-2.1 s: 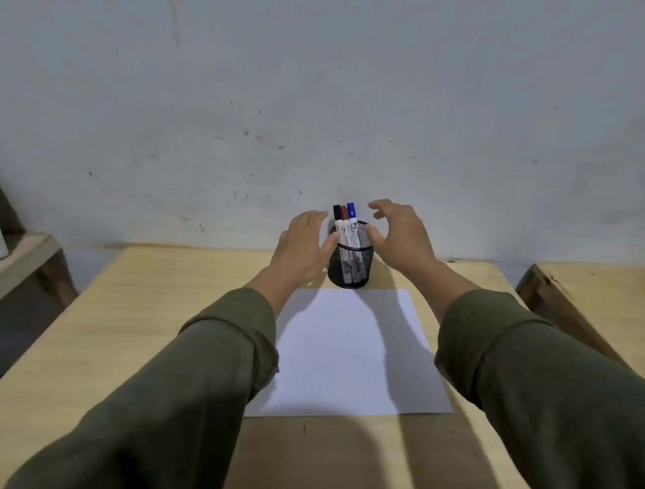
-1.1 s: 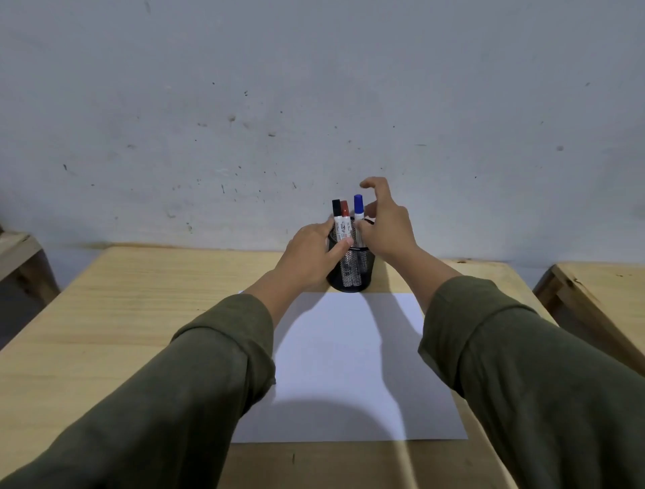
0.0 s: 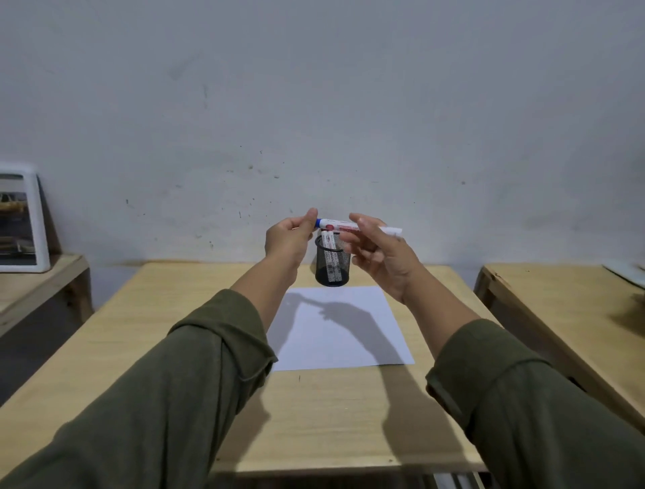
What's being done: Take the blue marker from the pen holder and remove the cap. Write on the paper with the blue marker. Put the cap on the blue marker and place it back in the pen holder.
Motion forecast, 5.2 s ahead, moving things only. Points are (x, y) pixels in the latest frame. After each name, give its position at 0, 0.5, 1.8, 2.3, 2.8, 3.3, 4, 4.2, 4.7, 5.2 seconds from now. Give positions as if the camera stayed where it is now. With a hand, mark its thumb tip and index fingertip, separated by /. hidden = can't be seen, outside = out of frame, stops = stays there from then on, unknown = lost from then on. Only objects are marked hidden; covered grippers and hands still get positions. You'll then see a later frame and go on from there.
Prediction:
blue marker: (355, 227) (355, 228) (312, 296) (292, 322) (288, 323) (297, 316) (327, 274) (333, 262) (340, 259) (345, 262)
blue marker cap: (316, 223) (312, 212) (229, 314) (229, 317) (229, 317) (229, 317) (257, 277) (274, 261) (297, 257) (303, 259)
left hand: (317, 208)/(320, 223) (309, 210)/(318, 201) (236, 315)/(233, 310) (241, 356)/(218, 315) (243, 356)/(217, 313) (235, 332)/(221, 303) (254, 271)/(255, 269) (269, 255)/(270, 256) (294, 246)/(292, 253) (304, 251)/(300, 252)
right hand: (355, 221)/(350, 218) (346, 217)/(338, 214) (286, 290)/(281, 290) (262, 331)/(262, 337) (259, 336)/(259, 341) (265, 326)/(262, 322) (299, 270)/(299, 270) (304, 258)/(306, 260) (313, 258)/(313, 259) (316, 256)/(321, 262)

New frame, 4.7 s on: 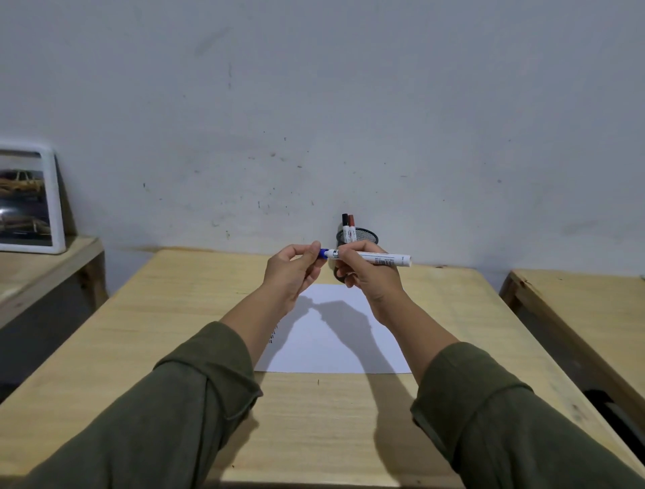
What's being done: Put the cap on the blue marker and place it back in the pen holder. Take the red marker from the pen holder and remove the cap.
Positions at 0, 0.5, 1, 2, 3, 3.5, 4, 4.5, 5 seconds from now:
blue marker: (365, 257) (371, 261) (343, 248) (364, 222) (355, 242) stops
red marker: (354, 234) (354, 234) (354, 234) (354, 234) (357, 241) (366, 202) (349, 216) (382, 241) (377, 242)
blue marker cap: (321, 253) (329, 255) (314, 227) (365, 199) (351, 219) stops
red marker cap: (352, 220) (352, 220) (352, 220) (352, 220) (356, 220) (354, 173) (318, 206) (334, 224) (329, 227)
left hand: (318, 241)/(317, 248) (329, 247)/(325, 248) (312, 222)/(313, 214) (345, 236)/(336, 226) (345, 238)/(339, 231) (344, 177)/(345, 173) (318, 191)/(318, 199) (326, 214)/(336, 209) (326, 217)/(330, 217)
right hand: (339, 255)/(340, 257) (343, 254)/(348, 260) (366, 228)/(338, 237) (364, 226)/(361, 190) (352, 231)/(352, 213) (356, 184)/(371, 167) (362, 212)/(356, 201) (359, 222)/(348, 224) (356, 223)/(343, 225)

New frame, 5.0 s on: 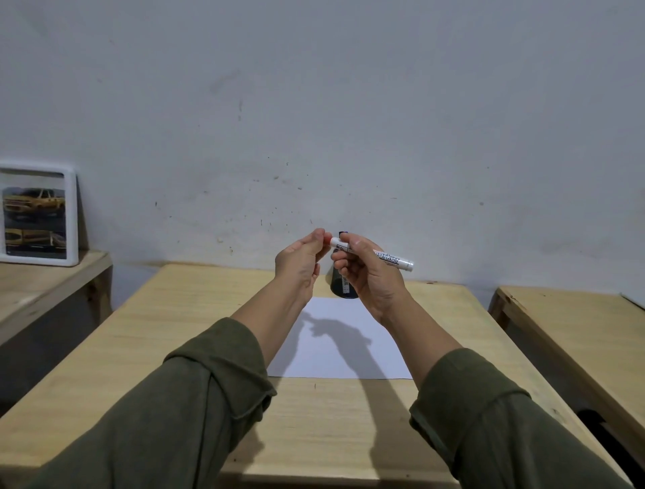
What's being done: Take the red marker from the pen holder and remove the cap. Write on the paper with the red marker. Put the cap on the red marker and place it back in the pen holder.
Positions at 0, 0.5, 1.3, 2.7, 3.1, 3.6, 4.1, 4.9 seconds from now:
red marker: (368, 253) (348, 264) (323, 288) (297, 336) (298, 336) (317, 307) (326, 279) (350, 271)
red marker cap: (326, 240) (284, 248) hidden (247, 312) (247, 312) (266, 295) (285, 279) (313, 273)
left hand: (324, 232)/(327, 232) (282, 231)/(285, 243) (246, 311)/(248, 304) (261, 362)/(258, 341) (260, 362)/(257, 341) (252, 309)/(254, 291) (281, 274)/(282, 273) (310, 265)/(310, 270)
right hand: (350, 237)/(338, 238) (332, 252)/(322, 250) (310, 280)/(302, 280) (278, 339)/(278, 347) (280, 341)/(278, 345) (298, 307)/(297, 304) (307, 280)/(310, 278) (327, 274)/(329, 274)

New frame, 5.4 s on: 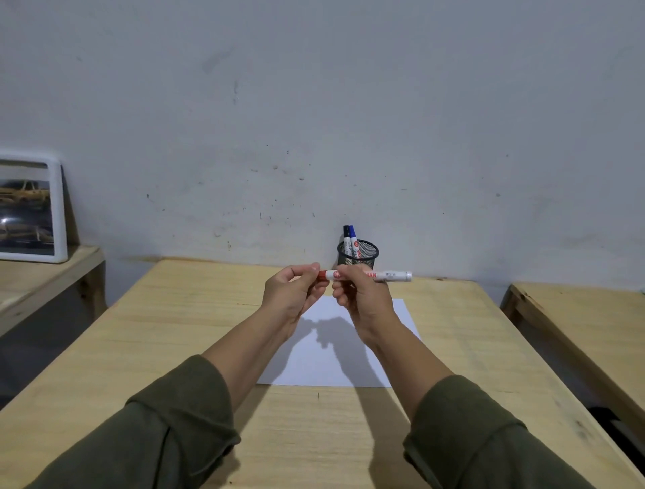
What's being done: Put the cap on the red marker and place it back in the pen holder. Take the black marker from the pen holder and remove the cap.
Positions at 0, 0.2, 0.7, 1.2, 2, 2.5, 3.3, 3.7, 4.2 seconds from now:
red marker: (365, 276) (362, 281) (339, 283) (366, 231) (361, 245) (353, 258) stops
black marker: (348, 251) (348, 251) (348, 251) (348, 251) (348, 251) (349, 254) (367, 210) (383, 257) (409, 242)
red marker cap: (321, 275) (318, 274) (311, 251) (379, 197) (361, 225) (355, 228) (345, 233) stops
black marker cap: (347, 231) (347, 231) (347, 231) (347, 231) (347, 231) (347, 231) (375, 179) (360, 217) (357, 224)
left hand: (318, 263)/(317, 268) (313, 262)/(314, 264) (308, 240)/(308, 239) (335, 232)/(331, 228) (350, 249)/(341, 239) (351, 251)/(341, 240) (343, 209)/(344, 206) (355, 205)/(365, 199) (351, 205)/(350, 214)
right hand: (335, 272)/(337, 275) (331, 273)/(335, 273) (342, 269)/(334, 270) (364, 231)/(381, 187) (357, 250)/(356, 220) (353, 238)/(345, 221) (370, 190)/(387, 171) (364, 223)/(370, 213) (392, 219)/(379, 223)

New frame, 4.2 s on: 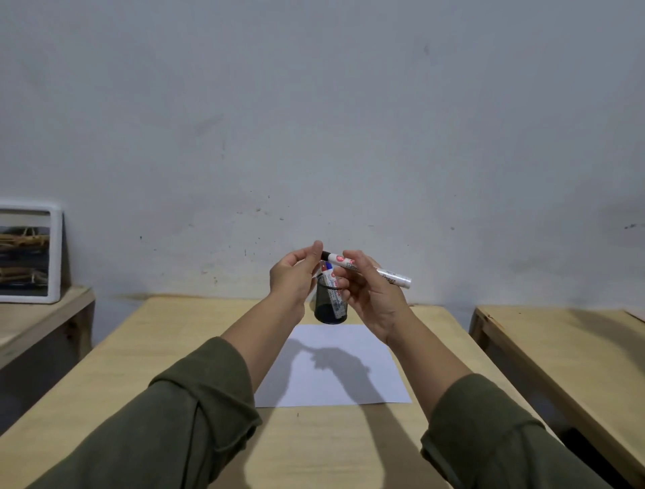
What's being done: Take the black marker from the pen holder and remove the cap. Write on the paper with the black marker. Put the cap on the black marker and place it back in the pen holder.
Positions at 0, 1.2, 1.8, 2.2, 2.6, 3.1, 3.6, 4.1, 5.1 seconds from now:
black marker: (366, 269) (338, 277) (306, 317) (300, 325) (288, 349) (281, 360) (280, 360) (287, 355) (327, 303)
black marker cap: (324, 256) (276, 262) (252, 304) (237, 328) (224, 352) (224, 352) (224, 352) (224, 352) (281, 308)
left hand: (320, 241)/(319, 248) (271, 245)/(271, 257) (231, 337)/(229, 336) (233, 346)/(227, 343) (239, 374)/(216, 352) (243, 391)/(218, 354) (243, 391)/(218, 355) (242, 382)/(217, 351) (277, 303)/(279, 305)
right hand: (352, 251)/(342, 255) (324, 268)/(319, 269) (292, 314)/(291, 309) (286, 322)/(285, 317) (269, 355)/(269, 352) (268, 364)/(264, 371) (267, 367)/(266, 376) (272, 360)/(269, 365) (313, 301)/(312, 302)

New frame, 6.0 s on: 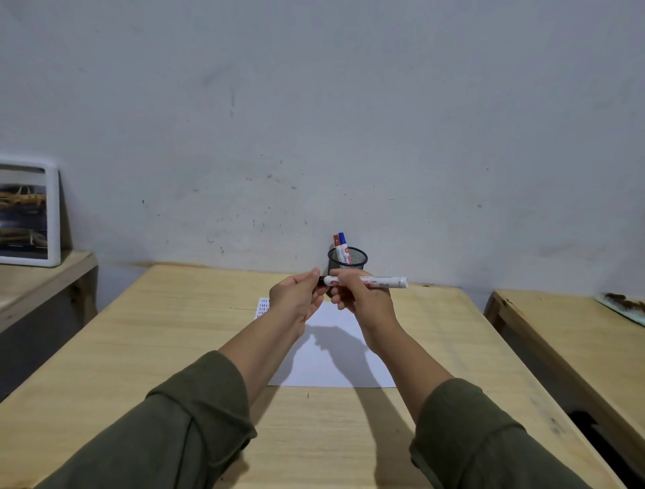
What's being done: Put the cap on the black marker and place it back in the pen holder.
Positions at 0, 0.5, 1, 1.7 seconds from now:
black marker: (363, 281) (336, 268) (348, 247) (356, 247)
black marker cap: (321, 281) (300, 250) (344, 211) (356, 225)
left hand: (319, 268)/(319, 275) (297, 243)/(301, 239) (330, 230)/(326, 225) (343, 254)/(337, 243)
right hand: (339, 278)/(329, 277) (353, 257)/(328, 257) (345, 248)/(358, 209) (354, 251)/(352, 217)

